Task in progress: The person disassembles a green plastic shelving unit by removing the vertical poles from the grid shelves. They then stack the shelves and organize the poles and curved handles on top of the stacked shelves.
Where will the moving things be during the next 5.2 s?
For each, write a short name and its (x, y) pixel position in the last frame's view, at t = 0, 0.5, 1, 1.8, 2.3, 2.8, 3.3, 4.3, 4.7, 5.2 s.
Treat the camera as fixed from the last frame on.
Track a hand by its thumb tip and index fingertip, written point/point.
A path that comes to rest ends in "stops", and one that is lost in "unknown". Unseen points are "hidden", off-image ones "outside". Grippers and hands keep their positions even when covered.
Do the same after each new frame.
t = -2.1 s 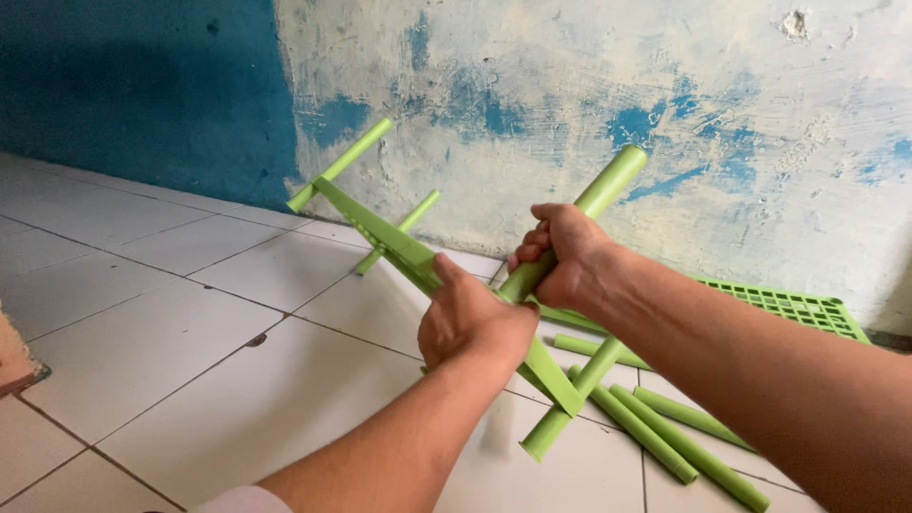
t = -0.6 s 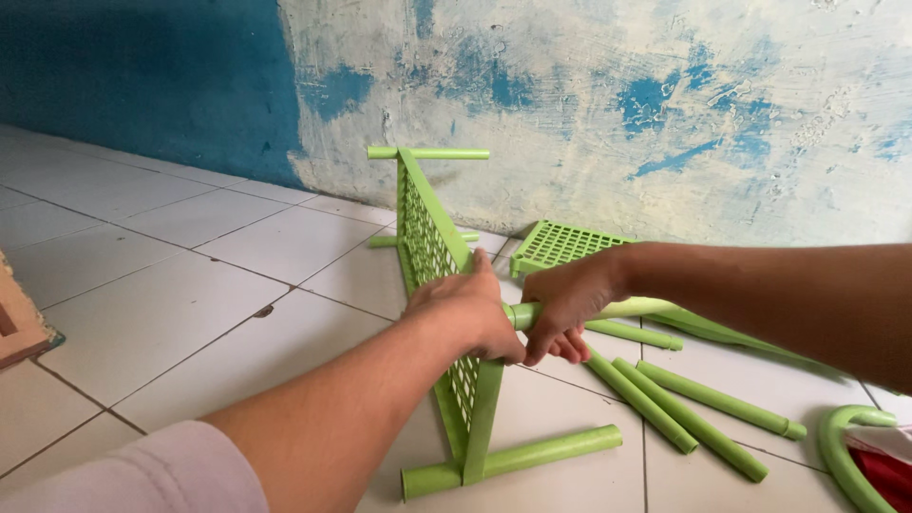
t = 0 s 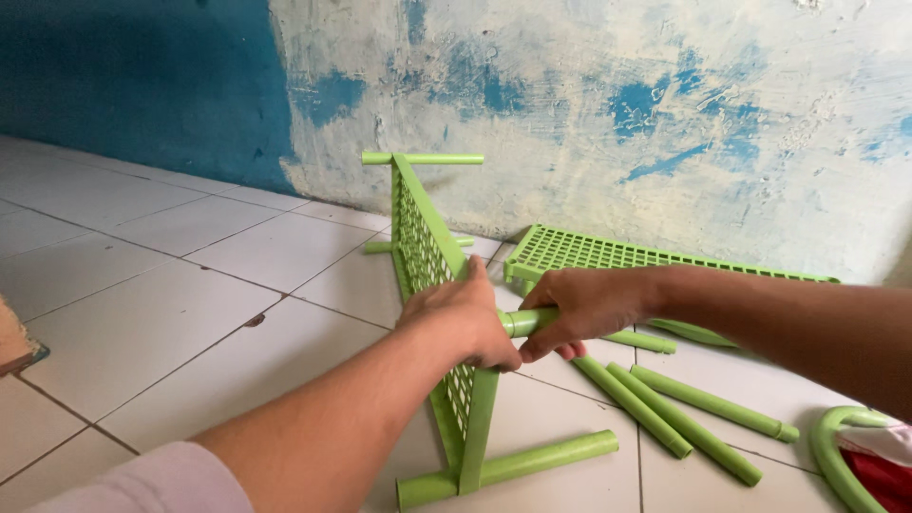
green plastic grid shelf: (432, 292) (440, 277) (443, 278) (416, 245) (438, 159) (453, 155) (454, 140) (455, 143) (447, 149) (457, 144)
green plastic pole: (591, 316) (598, 295) (650, 263) (684, 330) (719, 398) stops
green plastic pole: (549, 456) (551, 440) (560, 427) (542, 373) (559, 280) (567, 294) (578, 289) (594, 272) (587, 269) (572, 279)
green plastic pole: (445, 244) (446, 236) (455, 233) (456, 236) (480, 248) (473, 246) (475, 233) hidden hidden hidden
green plastic pole: (445, 158) (444, 151) (455, 149) (463, 140) (481, 157) (489, 155) (491, 141) (489, 149) (488, 152) (496, 140)
short green plastic foot: (376, 158) (377, 151) (388, 148) (401, 152) (410, 155) (404, 151) (408, 138) (395, 138) (401, 150) (401, 136)
short green plastic foot: (378, 248) (378, 240) (390, 237) (385, 237) (394, 241) (403, 244) (406, 235) (396, 233) stops
left hand: (509, 370)/(459, 251) (514, 360)/(466, 246) (505, 351)/(460, 241) (441, 148)/outside (463, 317)/(467, 200) (460, 314)/(496, 204) (459, 312)/(495, 202) (461, 292)/(503, 193) (445, 284)/(491, 200) (453, 281)/(502, 195)
right hand: (530, 357)/(550, 348) (547, 316)/(547, 305) (575, 275)/(590, 274) (510, 407)/(538, 397) (529, 321)/(558, 315) (505, 334)/(539, 327) (508, 333)/(539, 331) (501, 332)/(522, 331) (515, 287)/(512, 280) (492, 319)/(518, 312)

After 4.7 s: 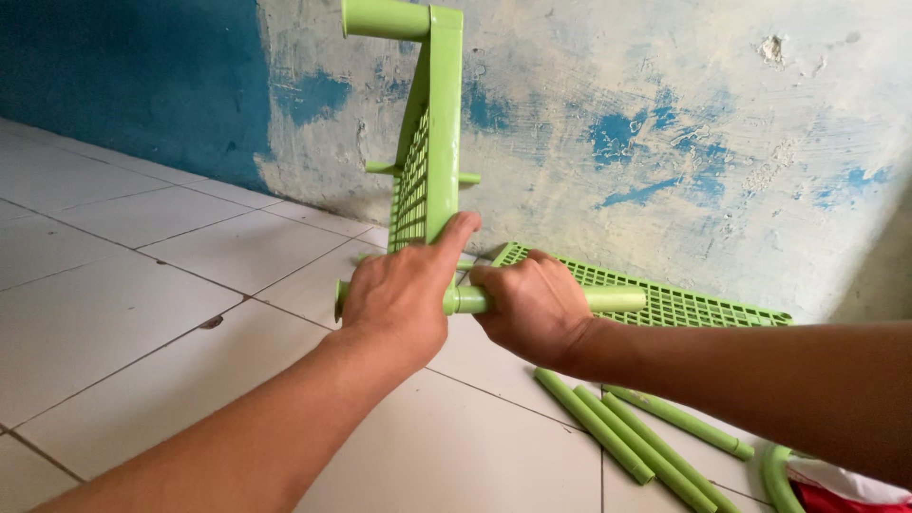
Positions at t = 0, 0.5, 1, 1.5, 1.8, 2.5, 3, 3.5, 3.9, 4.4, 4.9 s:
green plastic grid shelf: (425, 171) (435, 167) (398, 135) (370, 124) (349, 102) (374, 154) (371, 184) (378, 281) (395, 304) (396, 279) (421, 295)
green plastic pole: (549, 299) (533, 306) (602, 313) (603, 334) (604, 349) (606, 386) stops
green plastic pole: hidden hidden (431, 248) (420, 311) (412, 357) (435, 433) (465, 411) (473, 323) (515, 298) (546, 251) (538, 260)
green plastic pole: (465, 178) (473, 167) (439, 160) (439, 199) (387, 246) (410, 324) (424, 376) (449, 465) (458, 472) (453, 458) (509, 465)
short green plastic foot: (379, 168) (380, 154) (370, 153) (341, 204) (322, 238) (300, 331) (321, 382) (313, 463) (314, 450) (321, 423) (351, 454)
short green plastic foot: (370, 247) (373, 245) (362, 267) (349, 294) (305, 353) (302, 452) (306, 422) (319, 304) (353, 260) (361, 180) (368, 236)
left hand: (413, 302)/(464, 223) (421, 300)/(475, 220) (386, 272)/(432, 192) (373, 70)/outside outside (369, 338)/(355, 288) (382, 252)/(364, 238) (390, 373)/(395, 285) (424, 317)/(425, 253) (413, 270)/(383, 164) (444, 295)/(403, 260)
right hand: (482, 309)/(479, 302) (457, 339)/(483, 333) (541, 335)/(562, 331) (387, 306)/(417, 223) (328, 171)/(372, 188) (381, 177)/(396, 194) (441, 442)/(455, 422) (435, 354)/(465, 345) (454, 327)/(492, 328) (466, 266)/(506, 275) (482, 284)/(506, 282)

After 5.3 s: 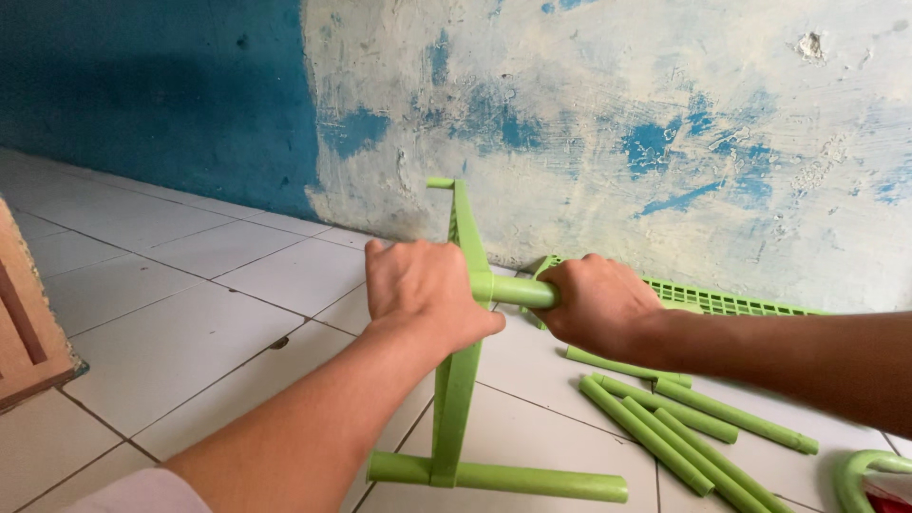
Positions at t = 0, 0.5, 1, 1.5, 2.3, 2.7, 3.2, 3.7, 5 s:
green plastic grid shelf: (460, 313) (452, 341) (448, 344) (450, 344) (455, 353) (449, 344) (449, 344) (453, 345) (452, 326)
green plastic pole: (587, 301) (577, 285) (575, 314) (589, 297) (601, 307) (599, 306) (586, 299) (603, 302) (696, 442)
green plastic pole: (542, 482) (563, 470) (536, 498) (549, 486) (556, 500) (534, 494) (539, 492) (542, 493) (553, 449)
short green plastic foot: (399, 467) (424, 499) (394, 503) (410, 499) (413, 510) (394, 490) (398, 494) (403, 494) (413, 460)
left hand: (488, 326)/(453, 306) (495, 332)/(459, 284) (493, 347)/(465, 308) (494, 344)/(460, 309) (510, 350)/(472, 313) (506, 347)/(467, 306) (501, 338)/(469, 299) (505, 338)/(473, 300) (481, 299)/(461, 235)
right hand: (542, 311)/(545, 310) (529, 324)/(552, 318) (525, 337)/(548, 337) (536, 336)/(553, 328) (535, 324)/(529, 311) (522, 342)/(537, 344) (527, 328)/(538, 324) (542, 306)/(534, 292) (589, 345)/(594, 322)

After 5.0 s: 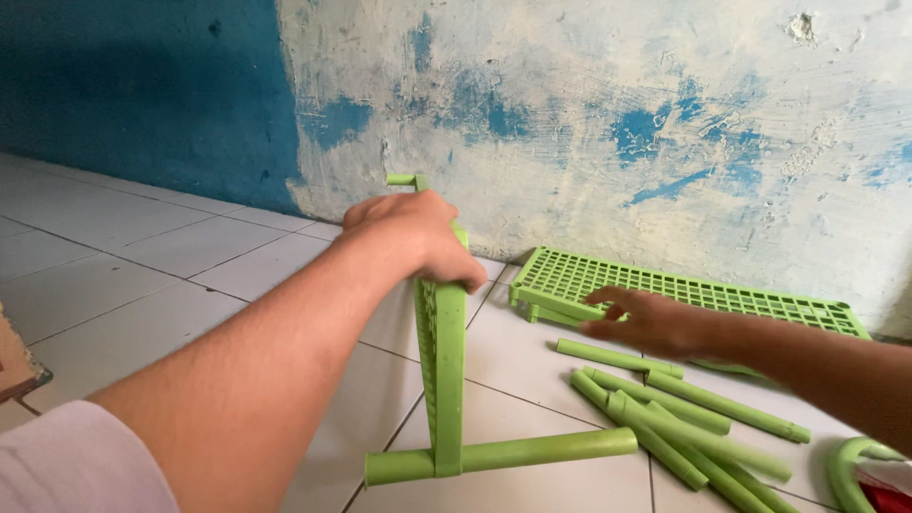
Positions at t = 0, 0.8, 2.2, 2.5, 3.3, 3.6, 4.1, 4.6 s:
green plastic grid shelf: (439, 321) (485, 153) (450, 166) (460, 167) (478, 160) (464, 156) (475, 167) (456, 158)
green plastic pole: (698, 436) outside stops
green plastic pole: (549, 449) (574, 286) (590, 274) (584, 288) (609, 298) (606, 272) (610, 302) (604, 268)
short green plastic foot: (399, 466) hidden (413, 272) (413, 281) (422, 280) (428, 267) (430, 276) hidden
short green plastic foot: hidden outside hidden hidden (451, 8) hidden hidden hidden
left hand: (468, 292)/(446, 224) (495, 309)/(497, 161) (453, 289)/(457, 138) (449, 286)/(470, 135) (449, 277)/(487, 136) (456, 269)/(484, 128) (454, 268)/(497, 141) (455, 264)/(479, 125)
right hand: (585, 336)/(590, 311) (502, 297)/(520, 290) (506, 322)/(561, 314) (505, 304)/(530, 304) (517, 341)/(575, 315) (543, 291)/(538, 287) (515, 345)/(565, 347) (518, 281)/(532, 276)

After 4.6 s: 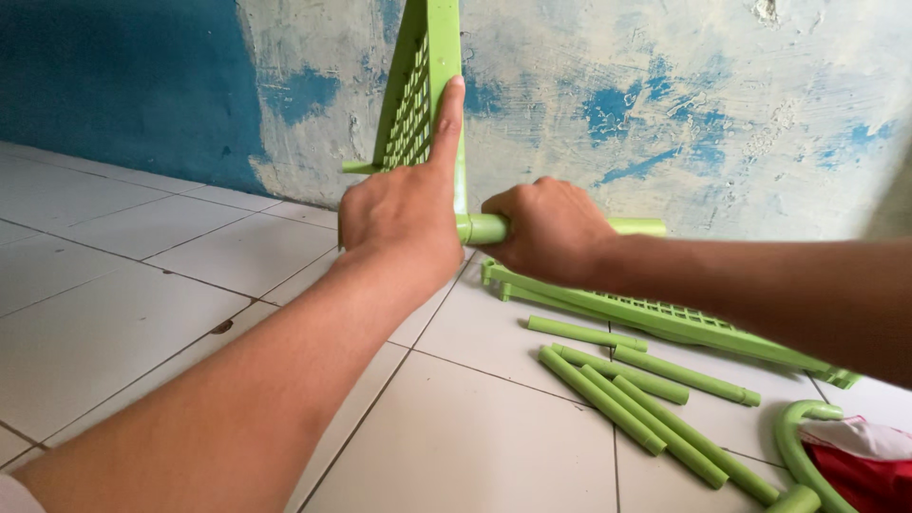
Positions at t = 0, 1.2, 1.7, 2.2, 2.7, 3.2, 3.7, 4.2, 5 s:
green plastic grid shelf: (418, 114) (446, 139) (423, 143) (397, 130) (430, 123) (443, 108) (448, 111) (448, 123) (456, 127)
green plastic pole: (563, 228) (563, 287) (561, 269) (603, 225) (626, 338) (634, 330) stops
short green plastic foot: hidden (379, 257) hidden hidden hidden hidden (434, 220) (438, 236) (436, 169)
left hand: (417, 225)/(441, 78) (406, 256)/(467, 117) (425, 271)/(441, 103) (411, 245)/(392, 62) (430, 253)/(463, 89) (486, 240)/(449, 143) (436, 236)/(425, 154) (470, 265)/(456, 225) (464, 110)/(463, 160)
right hand: (481, 244)/(495, 240) (469, 321)/(504, 322) (473, 302)/(479, 298) (509, 203)/(530, 199) (514, 273)/(513, 253) (457, 145)/(446, 191) (456, 158)/(454, 194) (462, 187)/(461, 205) (458, 202)/(457, 217)

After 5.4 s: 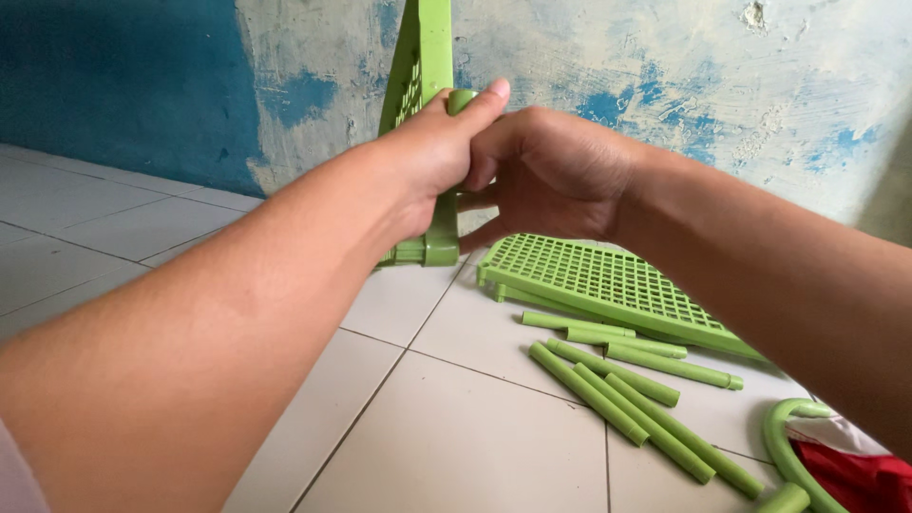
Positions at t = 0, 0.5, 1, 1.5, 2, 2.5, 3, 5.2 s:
green plastic grid shelf: (423, 128) (416, 141) (444, 206) (450, 244) (462, 248) (480, 269) (484, 234) (400, 98)
short green plastic foot: (459, 121) (566, 248) (676, 456) stops
short green plastic foot: outside outside (422, 54) (433, 105) (454, 162) (473, 157) (474, 318) (634, 451)
left hand: (498, 78)/(500, 111) (455, 194)/(489, 141) (467, 225)/(482, 218) (453, 150)/(441, 108) (538, 163)/(493, 199) (509, 173)/(479, 142) (507, 282)/(503, 324) (427, 227)/(397, 179)
right hand: (459, 175)/(420, 142) (547, 249)/(560, 248) (478, 159)/(459, 184) (471, 203)/(471, 195) (502, 222)/(490, 191) (514, 232)/(505, 204) (538, 219)/(540, 203) unknown

